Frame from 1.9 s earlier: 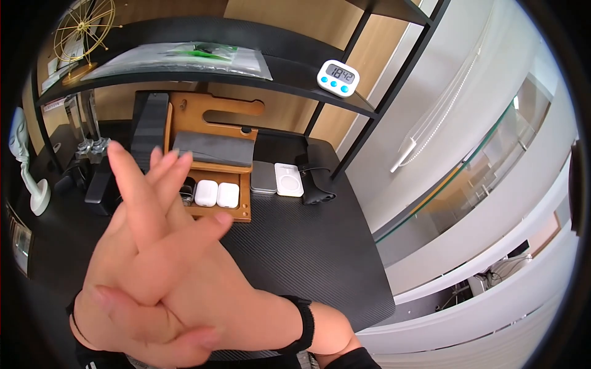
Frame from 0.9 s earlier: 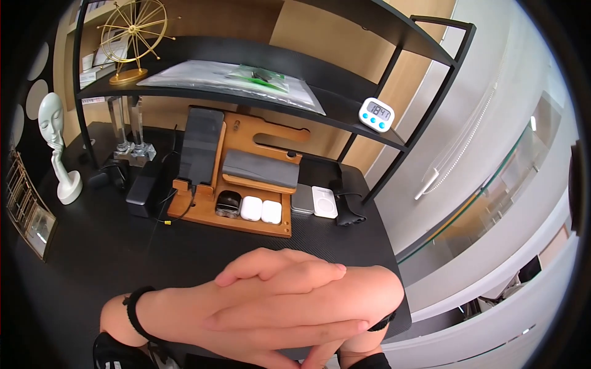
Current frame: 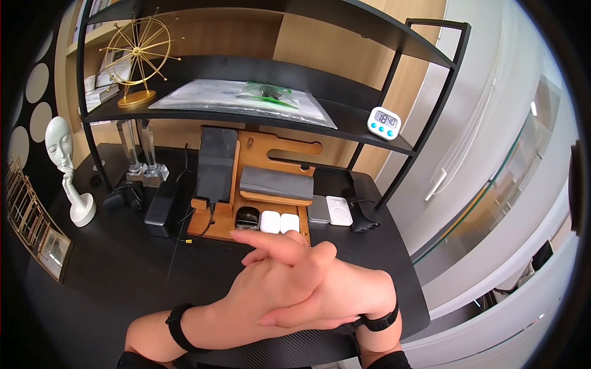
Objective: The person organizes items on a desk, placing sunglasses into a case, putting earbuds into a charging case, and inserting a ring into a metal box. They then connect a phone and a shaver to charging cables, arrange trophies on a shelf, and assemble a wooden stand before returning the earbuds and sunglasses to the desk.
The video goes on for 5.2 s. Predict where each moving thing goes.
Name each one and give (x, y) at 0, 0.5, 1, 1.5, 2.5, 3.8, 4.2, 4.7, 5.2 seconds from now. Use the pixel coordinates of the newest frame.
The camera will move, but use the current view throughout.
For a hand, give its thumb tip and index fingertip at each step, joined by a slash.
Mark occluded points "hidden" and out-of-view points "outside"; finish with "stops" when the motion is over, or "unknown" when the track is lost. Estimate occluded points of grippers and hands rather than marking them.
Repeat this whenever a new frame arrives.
left hand: (341, 312)/(332, 247) (342, 317)/(320, 256) (329, 297)/(357, 272) (330, 303)/(362, 274) (258, 257)/(244, 231) (275, 283)/(257, 264) (276, 283)/(257, 268) (277, 282)/(257, 271) (279, 277)/(258, 269)
right hand: (272, 309)/(239, 247) (271, 310)/(276, 250) (272, 333)/(290, 306) (290, 330)/(297, 320) (311, 234)/(330, 200) (270, 249)/(288, 210) (268, 247)/(288, 211) (275, 248)/(286, 213) (280, 247)/(287, 215)

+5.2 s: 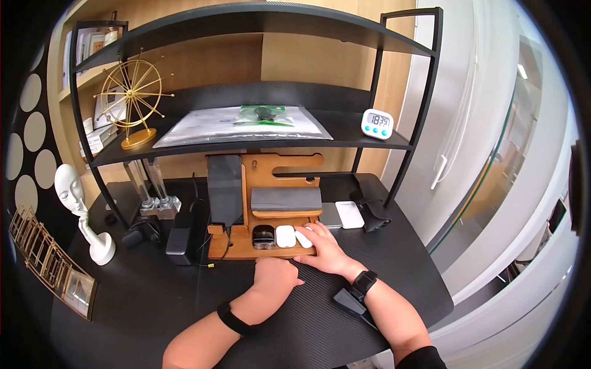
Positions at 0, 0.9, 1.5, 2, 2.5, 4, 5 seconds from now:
white square earbud case: (303, 239) (310, 238) (311, 233) (292, 241) (262, 266) (267, 270) (261, 263)
left hand: (301, 286)/(280, 281) (291, 282)/(280, 273) (247, 258)/(267, 264) (252, 259)/(274, 268) (258, 267)/(269, 265) (249, 258)/(269, 269) (255, 266)/(244, 249)
right hand: (298, 258)/(300, 227) (302, 244)/(306, 226) (304, 235)/(306, 223) (284, 246)/(286, 227) (262, 279)/(256, 254) (273, 279)/(257, 266) (274, 260)/(258, 256)

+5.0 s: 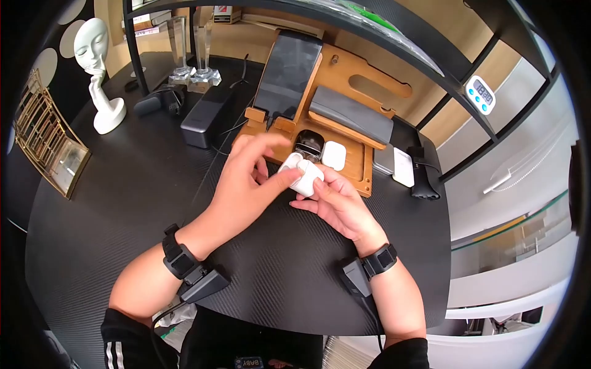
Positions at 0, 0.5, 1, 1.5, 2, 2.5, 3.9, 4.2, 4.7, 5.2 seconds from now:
white square earbud case: (303, 175) (302, 181) (305, 170) (306, 168) (302, 176) (305, 171) (205, 178) (132, 168) (124, 168) (124, 168)
white earbud: hidden (282, 172) (276, 148) (271, 163) (266, 176) hidden hidden (107, 174) (103, 172) (100, 169)
white earbud: hidden hidden hidden hidden hidden (279, 166) (104, 176) (96, 177) (84, 178) (84, 178)
left hand: (293, 176)/(288, 150) (292, 182)/(291, 169) (270, 147)/(273, 148) (281, 164)/(282, 175) (287, 171)/(286, 178) (271, 158)/(274, 168) (92, 162)/(95, 163) (91, 162)/(94, 163) (77, 154)/(79, 149) (198, 142)/(187, 99)
right hand: (319, 179)/(299, 166) (312, 187)/(301, 170) (321, 175)/(305, 162) (317, 178)/(306, 161) (309, 190)/(301, 168) (324, 167)/(308, 164) (198, 181)/(200, 168) (126, 166)/(126, 158) (125, 168)/(131, 153) (237, 212)/(227, 209)

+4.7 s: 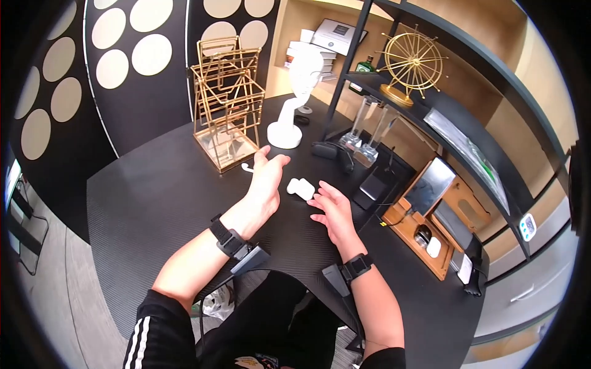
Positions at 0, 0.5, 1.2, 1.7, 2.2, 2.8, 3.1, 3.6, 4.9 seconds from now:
dark metallic case: (422, 236) (422, 236) (422, 236) hidden hidden (402, 247) (400, 250) (402, 250) (411, 250)
left hand: (286, 158)/(273, 149) (380, 207)/(378, 175) (423, 237)/(428, 223) (423, 244)/(429, 231) (432, 247)/(432, 237) (408, 233)/(410, 244) (406, 242)/(404, 246) (406, 241)/(405, 248) (338, 188)/(327, 183)
right hand: (320, 194)/(320, 184) (389, 258)/(383, 255) (398, 260)/(395, 258) (401, 260)/(398, 253) (405, 260)/(401, 257) (414, 248)/(406, 246) (412, 248)/(403, 249) (414, 248)/(404, 249) (421, 246)/(410, 249)

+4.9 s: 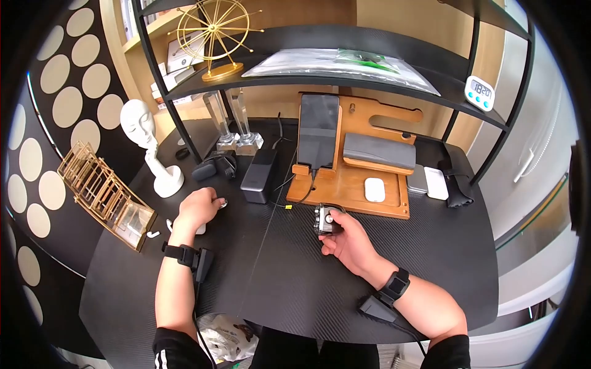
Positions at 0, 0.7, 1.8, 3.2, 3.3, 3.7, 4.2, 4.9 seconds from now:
white oblong earbud case: (374, 189) (374, 189) (374, 189) (374, 189) (373, 190) (371, 196) (344, 204) (344, 209)
dark metallic case: (329, 220) (315, 226) (189, 255) (167, 264) stops
left hand: (223, 201)/(214, 202) (319, 245)/(312, 201) (187, 254)/(192, 239) (351, 210)/(361, 202) (346, 212)/(358, 207) (346, 217)/(355, 213) (345, 206)/(349, 196) (337, 203)/(346, 198)
right hand: (335, 210)/(324, 221) (330, 213)/(313, 220) (325, 222)/(312, 218) (388, 181)/(390, 180) (383, 186)/(386, 179) (369, 208)/(376, 187) (353, 210)/(354, 188) (356, 205)/(347, 214)

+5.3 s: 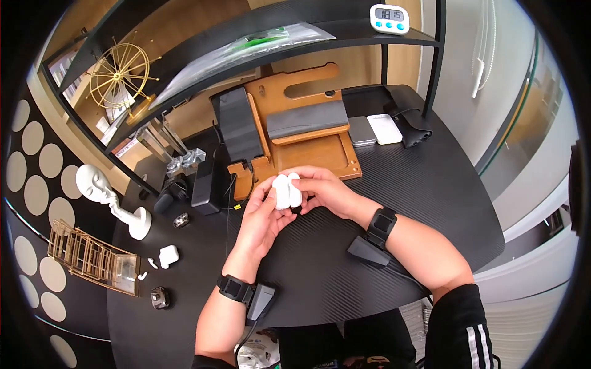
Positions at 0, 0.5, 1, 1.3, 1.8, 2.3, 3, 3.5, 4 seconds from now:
white oblong earbud case: (286, 191) (284, 187) (285, 216) (277, 237) stops
gray sunglasses case: (307, 120) (307, 120) (307, 120) (307, 120) (302, 118) (301, 120) (270, 179) stops
left hand: (275, 189)/(281, 179) (274, 189)/(272, 177) (260, 186)/(262, 180) (238, 183)/(242, 179) (274, 196)/(279, 188) (268, 188)/(269, 177) (243, 179)/(260, 171) (247, 182)/(267, 175) (247, 182)/(263, 174)
right hand: (293, 180)/(283, 180) (294, 180)/(289, 166) (285, 202)/(279, 197) (287, 214)/(276, 208) (313, 125)/(317, 99) (310, 138)/(307, 107) (280, 213)/(274, 172) (284, 213)/(280, 175) (284, 211)/(281, 175)

